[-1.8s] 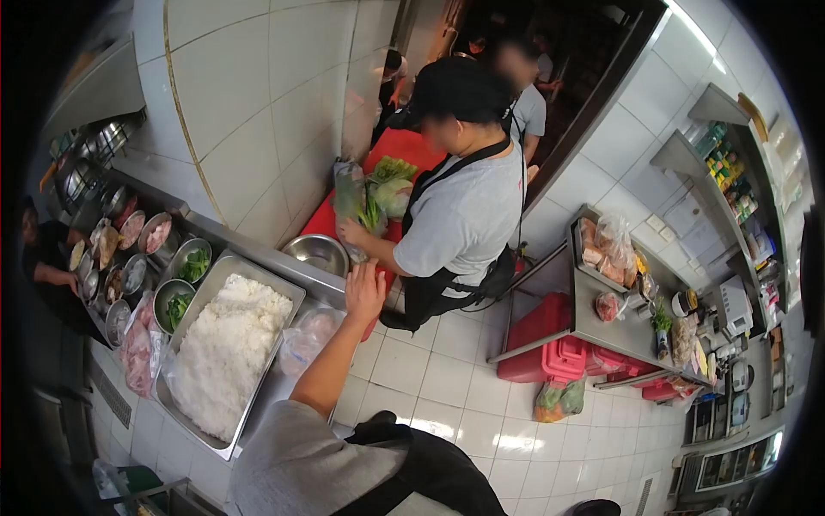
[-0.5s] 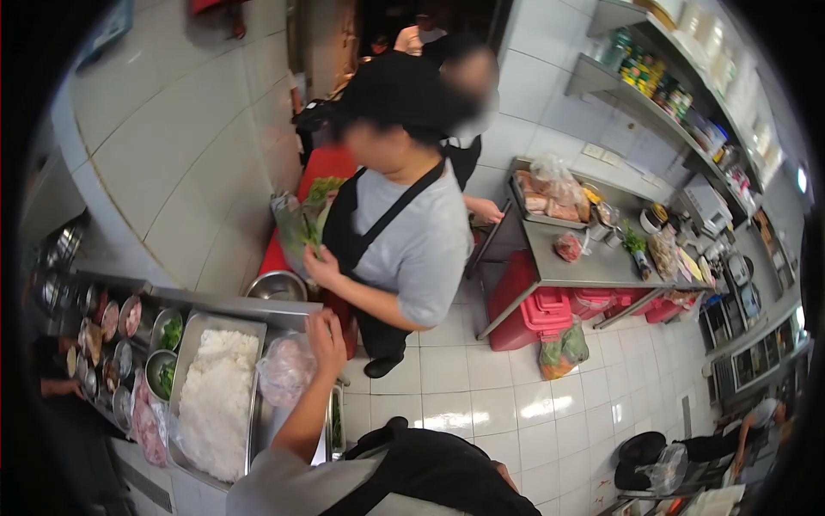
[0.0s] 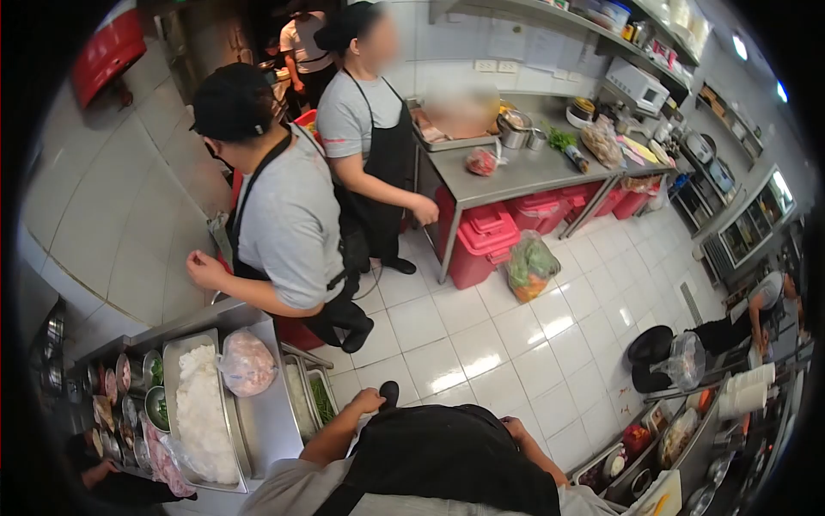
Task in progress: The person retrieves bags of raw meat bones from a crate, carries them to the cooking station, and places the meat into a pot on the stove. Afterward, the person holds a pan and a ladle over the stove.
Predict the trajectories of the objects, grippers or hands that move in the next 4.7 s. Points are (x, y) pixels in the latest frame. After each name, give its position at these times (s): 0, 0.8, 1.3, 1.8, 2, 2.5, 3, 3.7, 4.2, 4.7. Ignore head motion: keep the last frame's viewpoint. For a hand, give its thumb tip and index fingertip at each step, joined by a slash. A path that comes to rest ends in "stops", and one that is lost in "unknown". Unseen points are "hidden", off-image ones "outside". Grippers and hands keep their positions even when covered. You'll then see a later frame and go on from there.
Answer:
left hand: (385, 400)/(378, 401) (413, 406)/(404, 406) (407, 416)/(397, 415) (398, 416)/(389, 414) (398, 413)/(389, 412) (409, 405)/(399, 404) (402, 418)/(392, 416) (409, 417)/(402, 414) (406, 416)/(399, 418) (428, 414)/(420, 413)
right hand: (495, 422)/(497, 425) (509, 435)/(511, 435) (547, 383)/(541, 383) (639, 332)/(623, 334) (657, 331)/(653, 330) (593, 352)/(591, 357) (498, 435)/(497, 432) (516, 422)/(516, 422) (514, 427)/(514, 427) (559, 381)/(551, 381)

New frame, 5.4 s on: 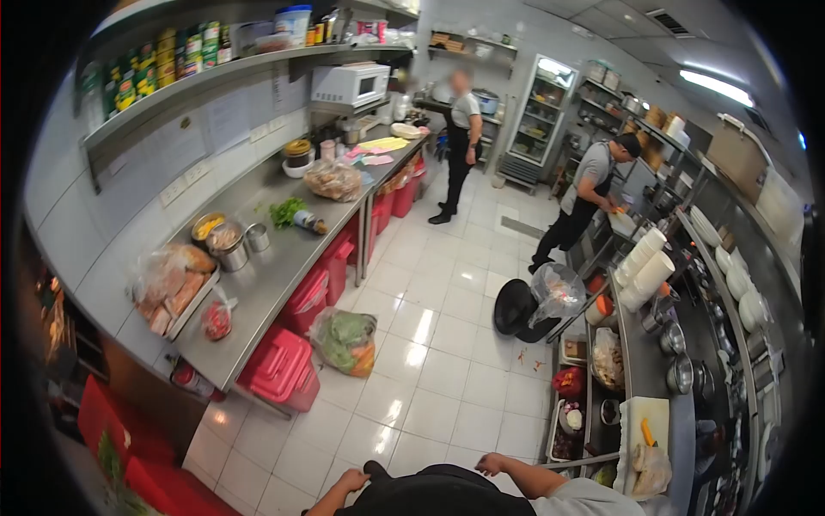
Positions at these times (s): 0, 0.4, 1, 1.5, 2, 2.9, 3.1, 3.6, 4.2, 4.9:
left hand: (369, 477)/(362, 484) (358, 444)/(350, 447) (375, 394)/(368, 395) (390, 320)/(383, 328) (417, 240)/(413, 246) (430, 248)/(425, 255) (435, 244)/(430, 250) (445, 251)/(444, 256) (468, 249)/(465, 255) (472, 266)/(471, 273)
right hand: (482, 477)/(472, 471) (488, 478)/(478, 470) (475, 289)/(471, 293) (491, 336)/(476, 330) (492, 317)/(491, 318) (488, 149)/(485, 154) (482, 137)/(480, 143) (468, 133)/(464, 137) (460, 143)/(457, 145) (466, 214)/(464, 215)

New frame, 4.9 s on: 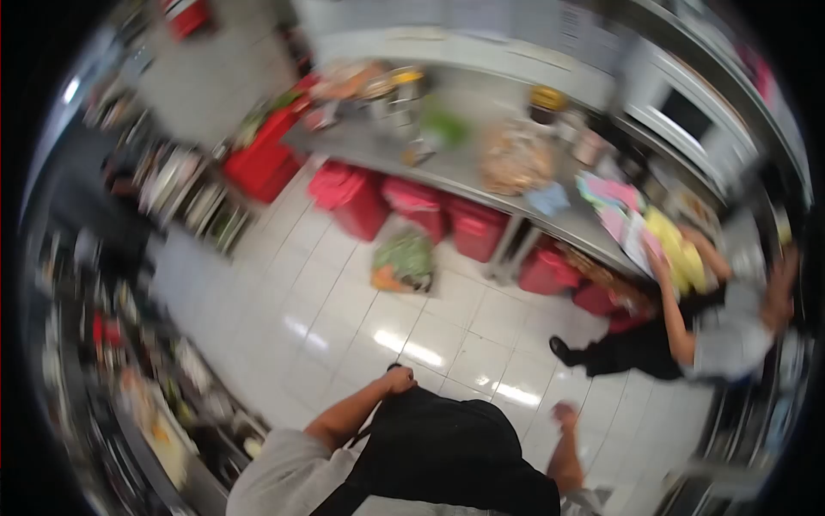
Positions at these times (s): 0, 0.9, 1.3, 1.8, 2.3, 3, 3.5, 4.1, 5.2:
left hand: (414, 384)/(408, 383) (315, 322)/(315, 327) (254, 317)/(257, 323) (239, 276)/(243, 284) (215, 220)/(219, 223) (226, 194)/(231, 202) (190, 130)/(189, 131) (198, 134)/(196, 133) (266, 116)/(270, 118)
right hand: (557, 409)/(556, 407) (386, 277)/(389, 285) (294, 155)/(295, 155) (284, 156)/(291, 135) (282, 152)/(286, 129) (267, 128)/(272, 107) (266, 114)/(271, 95) unknown

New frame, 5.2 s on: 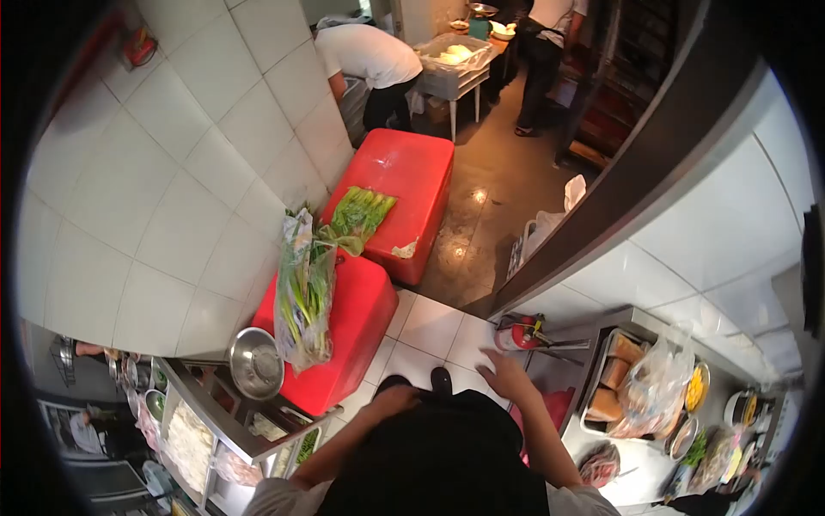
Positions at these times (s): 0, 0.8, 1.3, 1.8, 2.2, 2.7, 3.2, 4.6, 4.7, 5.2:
left hand: (419, 404)/(418, 392) (294, 98)/(295, 99) (267, 5)/outside (263, 12)/(255, 1) (261, 11)/(253, 1) (267, 21)/(258, 9) (398, 274)/(394, 277) (359, 425)/(348, 421) (356, 425)/(345, 423) (390, 440)/(382, 434)
right hand: (480, 370)/(484, 353) (517, 181)/(517, 179) (511, 233)/(507, 237) (508, 203)/(507, 206) (492, 194)/(492, 198) (507, 297)/(507, 300) (500, 294)/(496, 298) (468, 453)/(472, 445) (465, 454)/(469, 446) (471, 483)/(471, 481)

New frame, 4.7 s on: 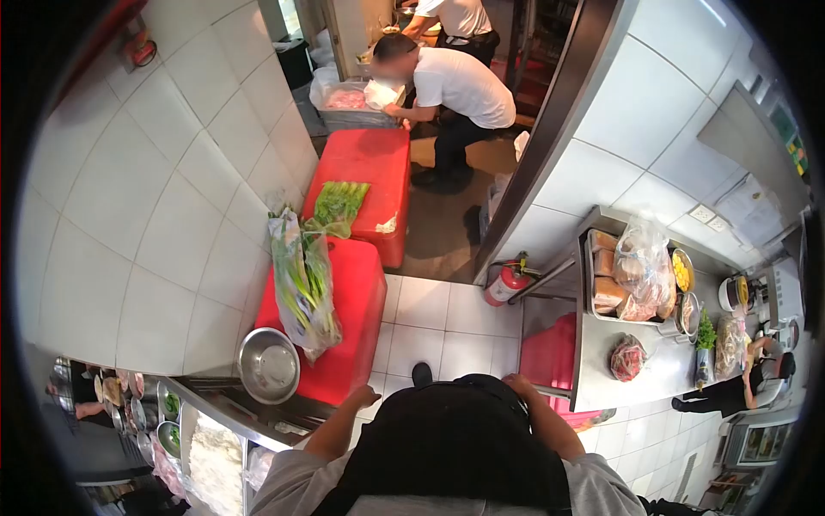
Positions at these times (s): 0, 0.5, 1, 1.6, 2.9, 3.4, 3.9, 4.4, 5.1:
left hand: (383, 396)/(371, 399) (422, 395)/(412, 395) (422, 441)/(412, 439) (420, 472)/(412, 475) (478, 505)/(471, 504) outside outside outside outside
right hand: (498, 389)/(499, 382) (514, 416)/(513, 416) (519, 460)/(520, 457) (515, 490)/(518, 486) (556, 513)/(555, 508) (553, 506)/(551, 501) outside/(542, 507) outside/(524, 512) (542, 506)/(541, 499)

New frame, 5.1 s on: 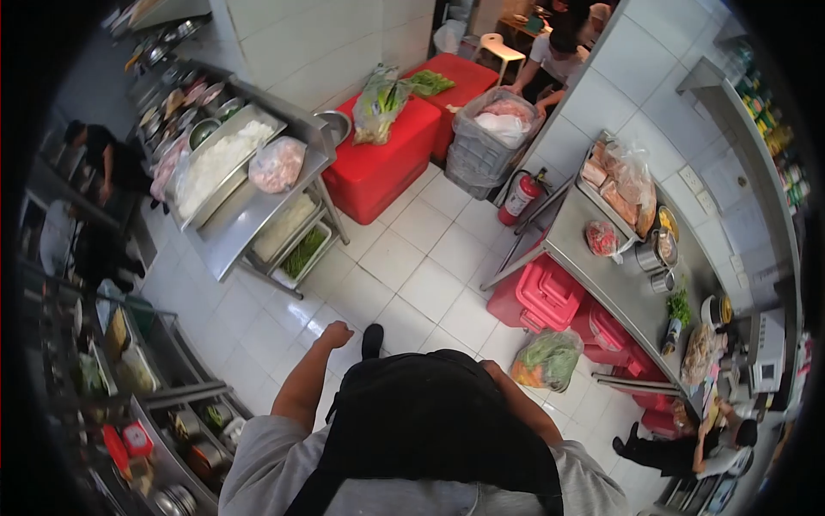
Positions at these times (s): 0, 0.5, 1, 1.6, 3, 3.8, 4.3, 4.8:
large clear bag of raw meat bones: (511, 111) (511, 111) (511, 111) (511, 111) (511, 111) (511, 111) (511, 111) (300, 437)
left hand: (355, 334)/(347, 335) (366, 405)/(359, 409) (364, 450)/(362, 452) (366, 475)/(366, 478) (344, 489)/(348, 487) (359, 471)/(365, 470) (412, 452)/(416, 453) (402, 473)/(407, 469)
right hand: (470, 373)/(472, 370) (478, 379)/(480, 378) (450, 403)/(455, 397) (433, 415)/(436, 413) (392, 422)/(394, 416) (257, 427)/(242, 416) (265, 425)/(261, 417) (312, 419)/(304, 417)

